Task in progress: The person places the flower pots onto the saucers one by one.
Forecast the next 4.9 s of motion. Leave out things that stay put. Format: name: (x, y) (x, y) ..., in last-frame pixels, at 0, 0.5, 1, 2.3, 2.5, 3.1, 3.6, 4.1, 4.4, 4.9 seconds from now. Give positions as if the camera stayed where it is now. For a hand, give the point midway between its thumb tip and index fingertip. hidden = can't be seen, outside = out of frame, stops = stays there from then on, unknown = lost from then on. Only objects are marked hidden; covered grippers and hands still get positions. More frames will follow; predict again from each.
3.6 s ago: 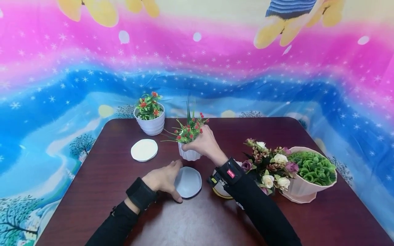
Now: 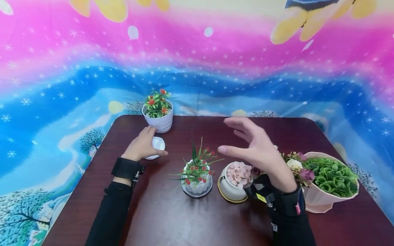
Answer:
white saucer: (152, 148) (153, 148) (156, 171) (157, 178) stops
white ribbed pot with orange flowers: (159, 115) (159, 115) (159, 115) (159, 115) (159, 116) (160, 116) (150, 119) (147, 140) (148, 150) (146, 153)
left hand: (165, 142) (160, 147) (164, 172) (148, 114) (151, 113) (153, 112) (144, 117) (141, 138) (141, 149) (139, 153)
right hand: (224, 136) (235, 134) (240, 132) (242, 133) (239, 136) (248, 139) (252, 136) (249, 135) stops

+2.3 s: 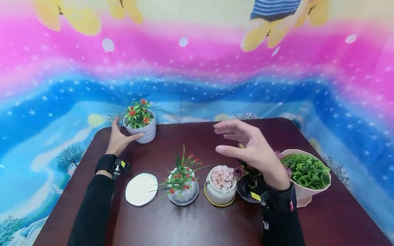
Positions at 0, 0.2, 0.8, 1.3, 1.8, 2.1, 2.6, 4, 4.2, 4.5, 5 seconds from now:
white ribbed pot with orange flowers: (141, 126) (141, 126) (141, 125) (132, 130) (129, 151) (129, 161) (128, 165) (134, 175) (133, 176) (133, 177) hidden
left hand: (130, 124) (132, 122) (135, 122) (125, 127) (122, 150) (123, 160) (122, 165) (128, 173) stops
right hand: (220, 138) (217, 141) (225, 143) (229, 140) (226, 140) (226, 140) (224, 141) (222, 144) stops

